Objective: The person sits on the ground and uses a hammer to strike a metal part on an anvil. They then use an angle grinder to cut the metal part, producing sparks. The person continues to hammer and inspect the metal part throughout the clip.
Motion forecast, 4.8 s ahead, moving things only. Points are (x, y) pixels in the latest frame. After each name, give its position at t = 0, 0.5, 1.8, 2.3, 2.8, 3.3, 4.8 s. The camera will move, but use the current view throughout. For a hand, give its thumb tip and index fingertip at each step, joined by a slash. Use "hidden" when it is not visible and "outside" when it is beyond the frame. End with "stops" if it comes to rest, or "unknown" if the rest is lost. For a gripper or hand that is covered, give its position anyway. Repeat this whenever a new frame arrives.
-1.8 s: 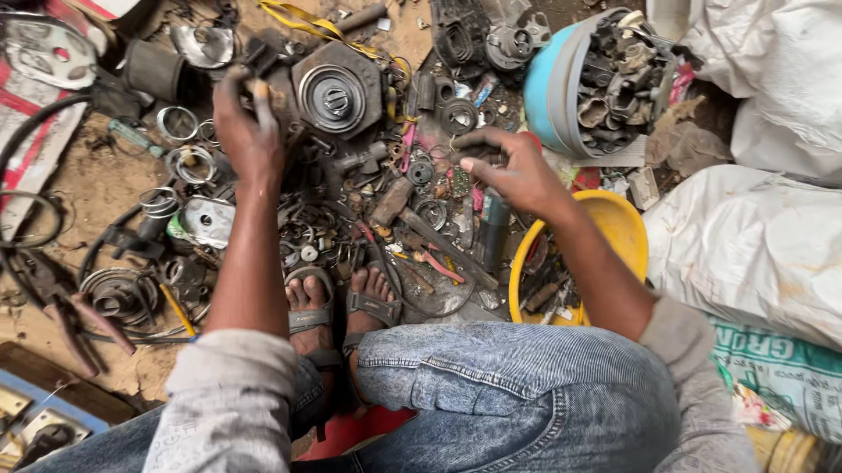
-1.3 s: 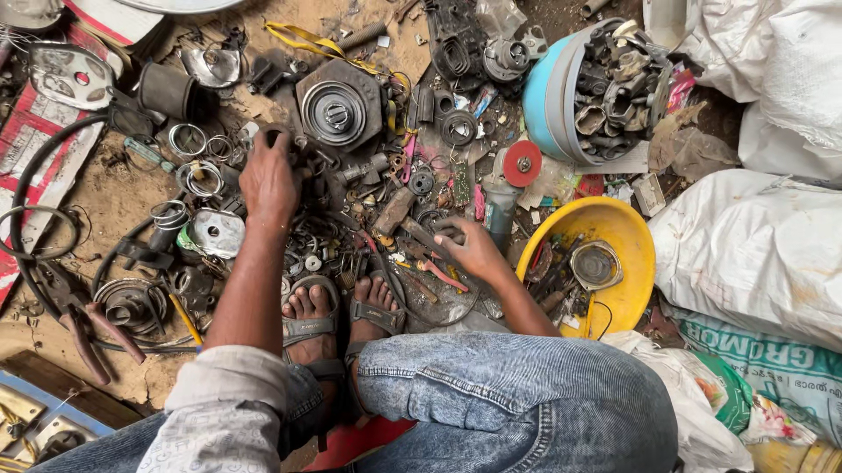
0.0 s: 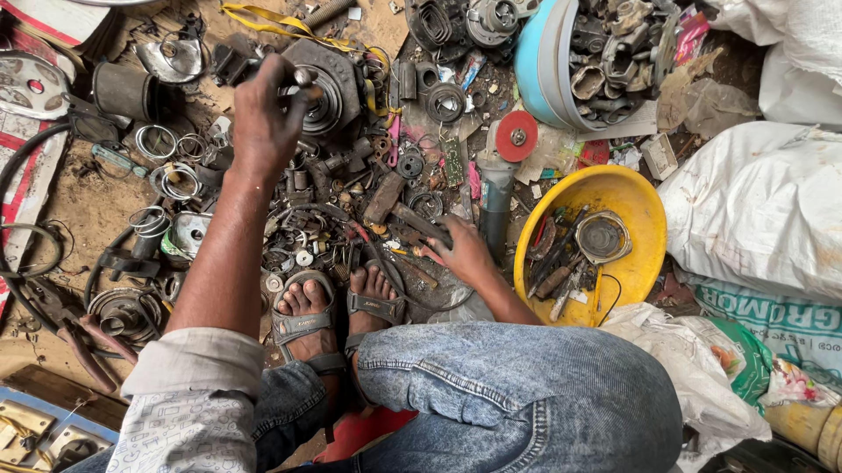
hammer with rusty head: (412, 221) (414, 211) (411, 149) (385, 171) (395, 188) (412, 194) (396, 236)
round ridged metal disc part: (312, 100) (312, 100) (312, 100) (312, 100) (312, 100) (312, 100) (303, 84)
short dark steel bar: (292, 87) (312, 107) (315, 111) (316, 116) (322, 125) (290, 113) (240, 143)
left hand: (313, 85)/(300, 81) (329, 102)/(325, 86) (335, 116)/(320, 106) (329, 125)/(327, 105) (332, 122)/(326, 112) (299, 100)/(292, 94) (355, 127)/(302, 48)
right hand: (433, 242)/(439, 222) (429, 239)/(435, 222) (421, 194)/(426, 158) (395, 198)/(402, 184) (403, 210)/(404, 190) (420, 224)/(415, 206) (418, 255)/(422, 239)

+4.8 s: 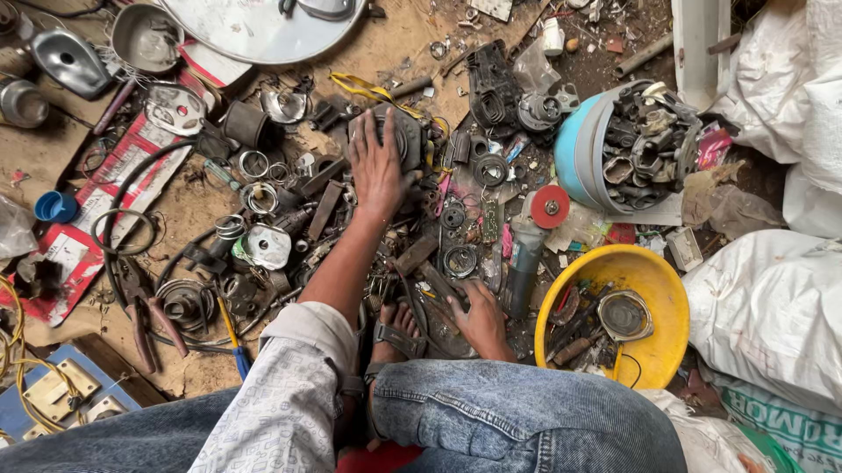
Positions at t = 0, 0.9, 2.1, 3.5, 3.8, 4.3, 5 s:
hammer with rusty head: (435, 279) hidden (457, 365) stops
round ridged metal disc part: (382, 138) (436, 238) (583, 316) (475, 261) (513, 358) (500, 355) (479, 377)
left hand: (416, 178)/(387, 111) (421, 192)/(433, 181) (337, 205)/(373, 181) (435, 187)/(453, 182) (417, 187)/(387, 172) (411, 212)/(523, 173) (402, 220)/(484, 196)
right hand: (453, 300)/(459, 285) (486, 253)/(486, 178) (565, 217)/(500, 197) (491, 294)/(477, 202) (540, 248)/(480, 245) (527, 237)/(490, 211) (487, 284)/(485, 233)

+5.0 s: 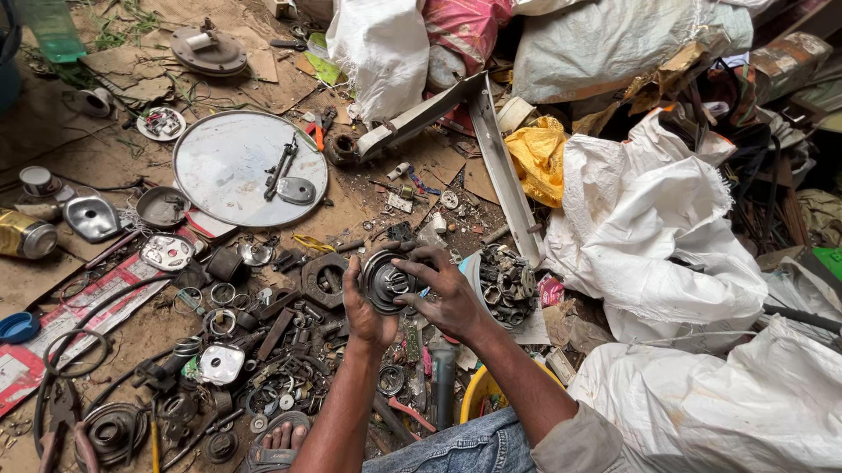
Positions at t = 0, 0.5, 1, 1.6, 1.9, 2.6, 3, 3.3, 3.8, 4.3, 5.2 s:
hammer with rusty head: (389, 418) (389, 418) (389, 418) (389, 418) (389, 418) (389, 418) (389, 418) (389, 418) (379, 379) (377, 376) (374, 280)
round ridged metal disc part: (388, 281) (390, 282) (395, 283) (406, 277) (395, 276) (354, 266) (378, 309) (334, 333) (325, 296) stops
left hand: (349, 259)/(391, 246) (353, 254)/(397, 245) (355, 256)/(402, 257) (367, 255)/(398, 250) (361, 255)/(382, 242) (322, 249)/(358, 238) (348, 280)/(365, 277) (312, 305)/(314, 311) (311, 287)/(306, 282) (338, 326)/(316, 267) (338, 334)/(327, 279)
right hand: (399, 307)/(393, 264) (403, 305)/(398, 266) (408, 302)/(395, 272) (410, 301)/(411, 247) (415, 294)/(421, 236) (426, 279)/(428, 223) (407, 330)/(403, 288) (379, 371)/(382, 351) (379, 420)/(391, 401) (381, 419)/(387, 408) (379, 325)/(377, 298)

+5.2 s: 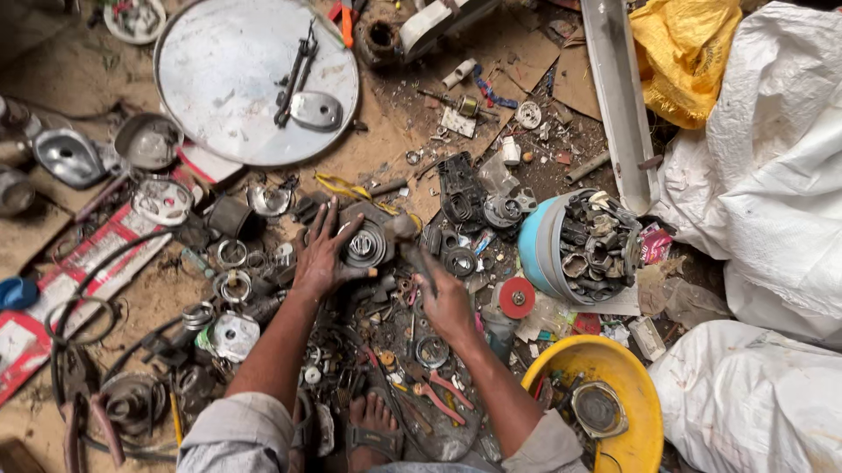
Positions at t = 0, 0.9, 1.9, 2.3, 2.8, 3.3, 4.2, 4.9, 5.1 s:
hammer with rusty head: (416, 252) (421, 330) (437, 341) stops
round ridged metal disc part: (363, 246) (374, 238) (374, 238) (394, 244) (383, 240) (384, 235) (383, 236) (376, 233) (375, 233)
short dark steel bar: hidden (310, 250) (322, 249) (428, 232) (406, 235) (413, 226) (417, 229) (407, 233) (406, 232)
left hand: (374, 288)/(362, 218) (309, 264)/(292, 254) (348, 250)/(331, 241) (393, 278)/(364, 220) (384, 271)/(369, 222) (381, 269)/(363, 208) (383, 249)/(363, 216) (372, 231)/(362, 210) (369, 228)/(361, 210)
right hand: (423, 282)/(423, 249) (414, 338)/(419, 319) (361, 281)/(370, 236) (415, 245)/(430, 221) (397, 242)/(401, 230) (405, 230)/(415, 218) (411, 234)/(418, 225) (399, 238)/(405, 225) (398, 240)/(403, 225)

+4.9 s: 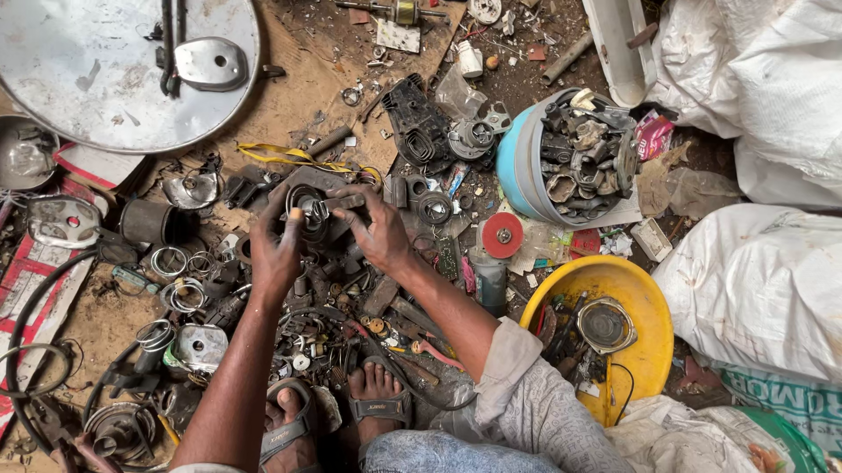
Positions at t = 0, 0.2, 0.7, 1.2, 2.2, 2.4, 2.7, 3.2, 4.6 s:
hammer with rusty head: (407, 313) (407, 313) (407, 313) (407, 313) (356, 256) (366, 247) (354, 250) (361, 231) (392, 312)
short dark steel bar: (345, 201) (341, 201) (324, 215) (319, 219) (316, 237) (310, 239) (311, 233) (313, 224) hidden
left hand: (301, 210)/(286, 186) (297, 208)/(284, 186) (316, 224)/(312, 184) (329, 227)/(325, 203) (327, 230)/(325, 203) (328, 225)/(320, 205) (331, 230)/(327, 205) (323, 229)/(319, 202) (326, 250)/(292, 188)
right hand: (335, 210)/(339, 192) (334, 214)/(335, 194) (326, 227)/(320, 204) (349, 240)/(355, 211) (375, 270)/(360, 242) (389, 280)/(382, 270) (379, 270)/(371, 245) (387, 269)/(383, 244) (407, 340)/(406, 309)

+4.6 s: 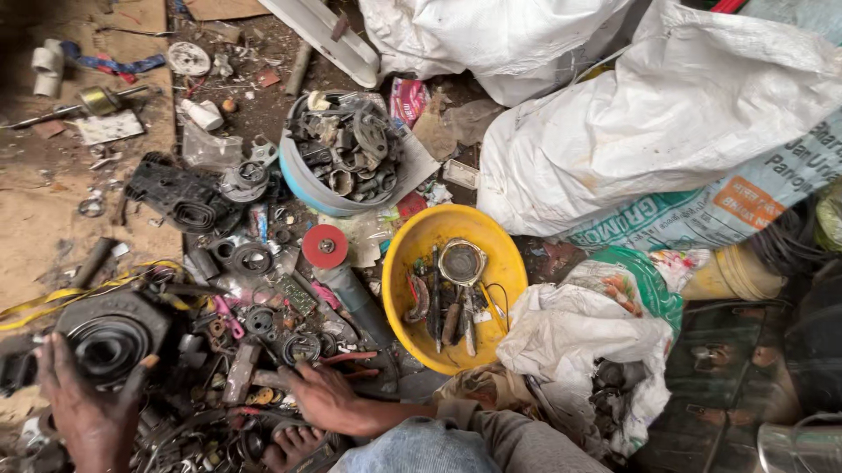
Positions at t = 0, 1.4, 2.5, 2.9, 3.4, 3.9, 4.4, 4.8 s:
hammer with rusty head: (270, 378) (283, 389) stops
round ridged metal disc part: (105, 351) (105, 351) (105, 351) (105, 351) (105, 351) (105, 351) (106, 347) (90, 439)
small shiny metal hub: hidden hidden hidden (70, 388) (203, 352) (241, 158) (230, 183) hidden
left hand: (149, 369)/(58, 337) (112, 421)/(51, 432) (142, 352)/(76, 340) (111, 369)/(68, 367) (198, 380)/(148, 366) (132, 382)/(55, 381) (163, 353)/(67, 329) (101, 426)/(70, 414)
right hand: (302, 393)/(286, 366) (275, 219)/(275, 224) (247, 300)/(246, 291) (214, 368)/(200, 355) (216, 364)/(203, 327) (259, 192)/(234, 155) (246, 297)/(231, 258) (195, 472)/(134, 421)

